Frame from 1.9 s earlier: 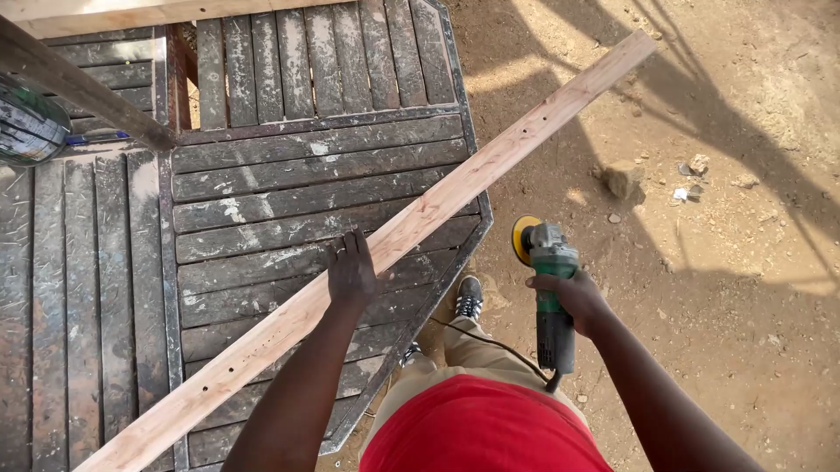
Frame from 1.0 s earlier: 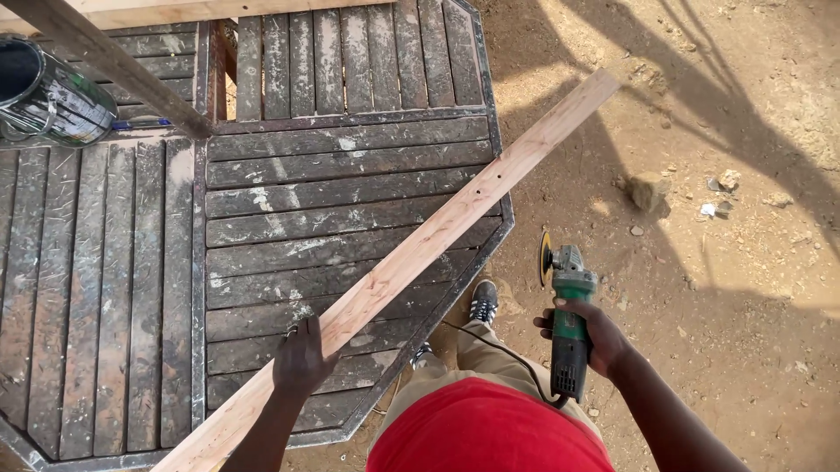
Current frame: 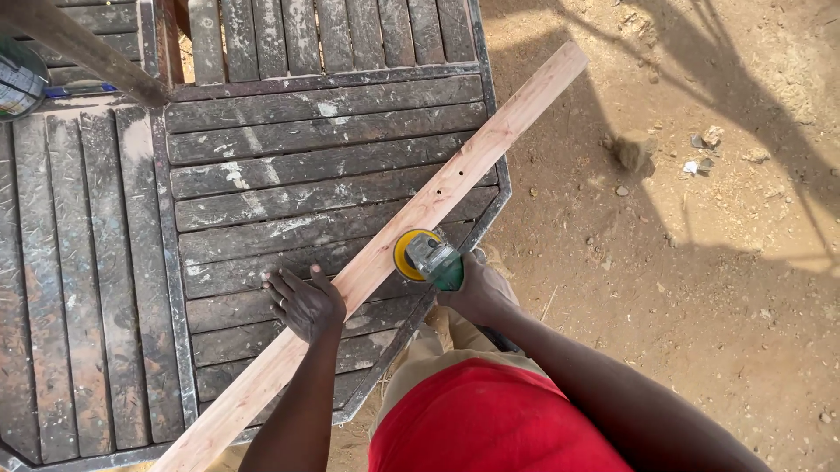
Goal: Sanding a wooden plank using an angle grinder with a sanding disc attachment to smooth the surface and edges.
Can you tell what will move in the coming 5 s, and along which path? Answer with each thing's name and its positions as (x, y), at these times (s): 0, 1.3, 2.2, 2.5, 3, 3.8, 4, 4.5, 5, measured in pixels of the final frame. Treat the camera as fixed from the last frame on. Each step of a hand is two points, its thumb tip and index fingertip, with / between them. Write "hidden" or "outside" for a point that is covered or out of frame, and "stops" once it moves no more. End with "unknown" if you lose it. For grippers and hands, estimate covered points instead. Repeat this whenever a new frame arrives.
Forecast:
long pale wooden plank: (319, 316) (330, 301) (335, 289) (343, 282) (339, 292) (337, 294) (334, 301) (331, 305) (336, 307)
green angle grinder with yellow sanding disc: (455, 278) (559, 165) (513, 189) (446, 250) (525, 181) (522, 184) (456, 262) (524, 182) (466, 231)
left hand: (315, 267)/(283, 273) (316, 271)/(288, 267) (314, 272)/(287, 265) (316, 274)/(290, 265) (315, 275)/(289, 267) (314, 276)/(286, 268) (313, 276)/(287, 267) (317, 280)/(289, 272) (288, 192)/(261, 181)
right hand: (433, 299)/(459, 269) (539, 168)/(557, 167) (492, 204)/(512, 187) (443, 267)/(446, 237) (505, 194)/(515, 184) (501, 199)/(521, 183) (453, 285)/(458, 255) (498, 193)/(522, 178) (451, 252)/(472, 220)

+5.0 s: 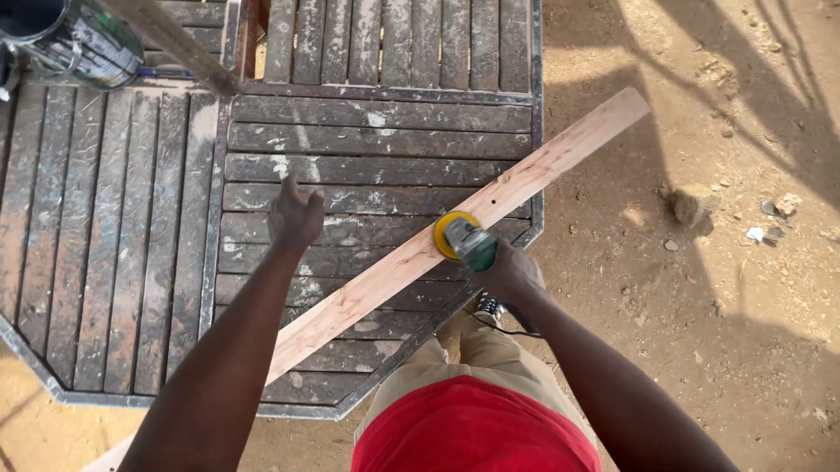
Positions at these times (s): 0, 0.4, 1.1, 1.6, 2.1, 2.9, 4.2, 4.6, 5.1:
green angle grinder with yellow sanding disc: (484, 260) (538, 238) (566, 217) (479, 259) (544, 207) (596, 192) (632, 156) (552, 196) (671, 131)
left hand: (322, 192)/(300, 178) (243, 99)/(204, 70) (360, 320)/(331, 283) (390, 313)/(346, 265) (391, 309)/(348, 263) (391, 308)/(345, 264) (390, 318)/(355, 269) stops
right hand: (465, 278)/(493, 250) (515, 251)/(532, 243) (541, 222)/(561, 216) (462, 274)/(479, 253) (513, 215)/(539, 214) (575, 199)/(584, 198) (610, 166)/(622, 160) (537, 207)/(551, 197) (644, 136)/(664, 135)

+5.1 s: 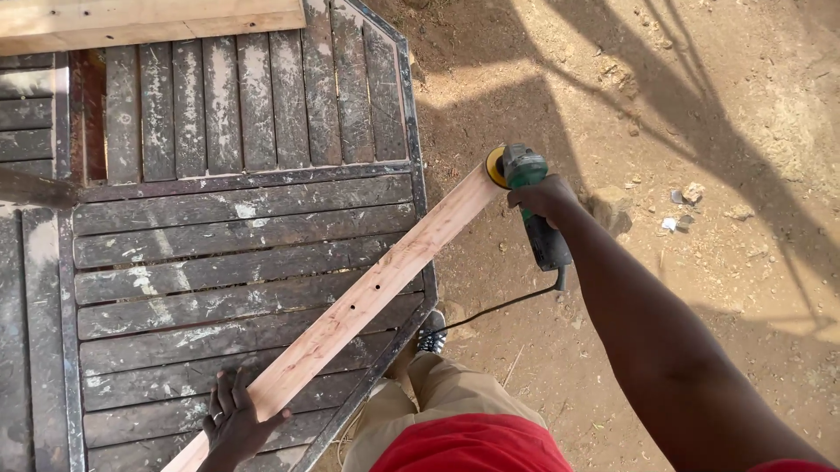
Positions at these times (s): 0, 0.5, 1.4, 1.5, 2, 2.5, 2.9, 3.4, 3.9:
long pale wooden plank: (245, 412) (244, 414) (245, 414) (245, 414) (245, 410) (245, 411) (248, 409) (239, 419) (217, 438)
green angle grinder with yellow sanding disc: (533, 197) (480, 230) (537, 218) (525, 238) (510, 254) (482, 290) (491, 275) (533, 335) (498, 442)
left hand: (291, 412)/(242, 368) (290, 412)/(241, 368) (292, 414)/(242, 368) (292, 413)/(241, 367) (289, 414)/(238, 367) (290, 414)/(238, 368) (292, 420)/(236, 368) (285, 413)/(233, 374) (263, 424)/(234, 377)
right hand: (507, 206)/(529, 198) (461, 247)/(477, 236) (514, 227)/(531, 223) (502, 250)/(520, 243) (491, 266)/(502, 248) (467, 309)/(482, 286) (469, 289)/(487, 268) (507, 341)/(516, 334) (465, 443)/(485, 429)

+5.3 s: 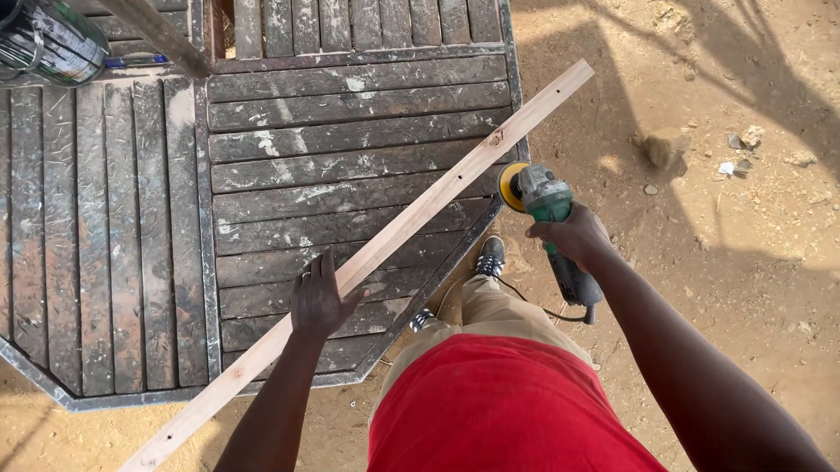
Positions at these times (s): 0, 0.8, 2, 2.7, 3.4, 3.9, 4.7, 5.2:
long pale wooden plank: (344, 282) (366, 261) (363, 266) (364, 265) (364, 265) (363, 264) (364, 264) (347, 269)
green angle grinder with yellow sanding disc: (556, 228) (571, 150) (520, 183) (569, 169) (597, 131) (521, 179) (493, 209) (520, 180)
left hand: (366, 294)/(328, 251) (382, 270)/(350, 226) (388, 267)/(352, 229) (387, 268)/(351, 230) (388, 269)/(353, 226) (386, 267)/(351, 229) (384, 268)/(350, 224) (376, 298)/(334, 246)
right hand: (528, 233)/(547, 224) (545, 157)/(559, 152) (507, 200)/(517, 186) (551, 183)/(562, 172) (574, 141)/(586, 139) (513, 197)/(516, 181) (485, 225)/(490, 209) (494, 192)/(513, 190)

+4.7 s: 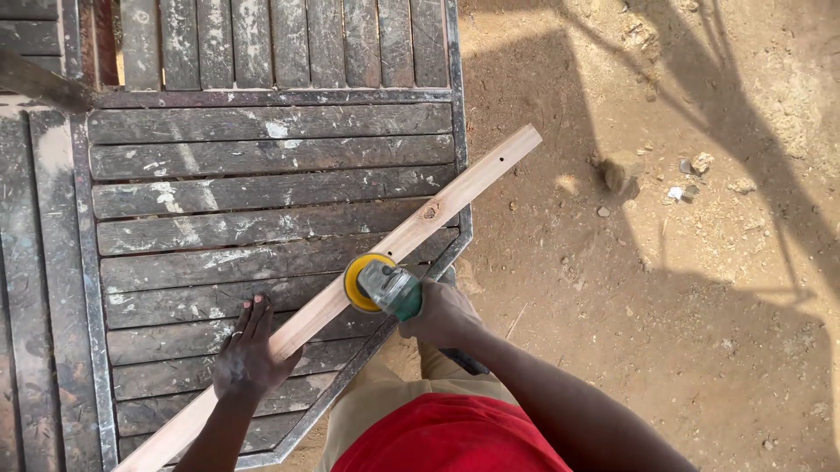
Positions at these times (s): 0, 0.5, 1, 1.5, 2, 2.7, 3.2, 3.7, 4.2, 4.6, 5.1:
long pale wooden plank: (280, 346) (249, 374) (254, 366) (271, 350) (282, 340) (367, 303) (378, 293) (374, 298) (335, 338) (330, 334) (334, 324)
green angle grinder with yellow sanding disc: (416, 308) (446, 278) (304, 397) (315, 404) (439, 306) (513, 245) (402, 358) (491, 313) (364, 397) (255, 460) (363, 392)
left hand: (303, 349)/(264, 298) (283, 404)/(233, 348) outside outside outside (277, 391)/(254, 373) (274, 398)/(252, 377) (270, 397)/(251, 370) outside outside outside
right hand: (404, 334)/(415, 303) (418, 291)/(441, 282) (284, 425)/(306, 392) (281, 429)/(317, 395) (413, 317)/(438, 303) (485, 257)/(509, 250) (382, 389)/(407, 346) (462, 330)/(486, 314) (336, 416)/(360, 395) outside/(261, 468) (338, 403)/(357, 395)

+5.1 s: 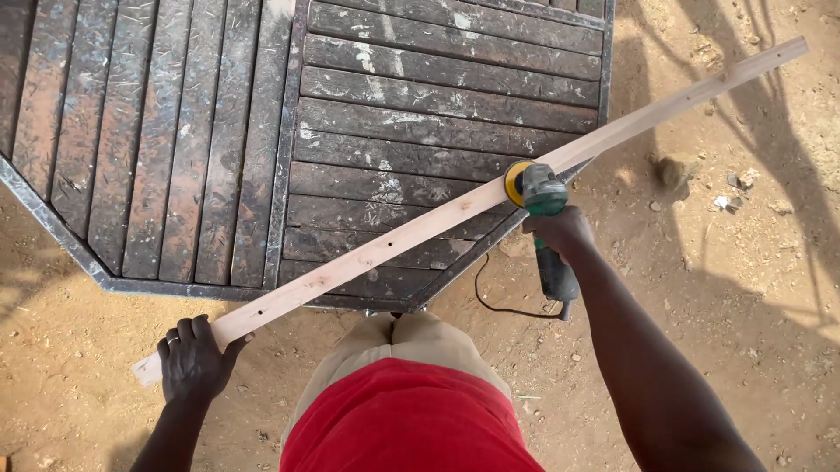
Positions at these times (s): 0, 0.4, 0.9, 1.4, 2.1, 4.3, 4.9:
long pale wooden plank: (488, 195) (486, 199) (467, 210) (461, 208) (430, 228) (511, 184) (402, 195)
green angle grinder with yellow sanding disc: (549, 223) (398, 300) (473, 273) (288, 363) (180, 409) (652, 132) (358, 237)
left hand: (247, 338)/(205, 328) (244, 343)/(197, 332) (223, 351)/(194, 327) (94, 355)/(158, 365) (78, 395)/(147, 380) (115, 329)/(121, 357) (124, 330)/(144, 322)
right hand: (524, 230)/(537, 230) (385, 322)/(403, 302) (440, 271)/(467, 269) (248, 389)/(298, 367) (138, 451)/(205, 393) (625, 142)/(647, 135) (328, 260)/(357, 229)

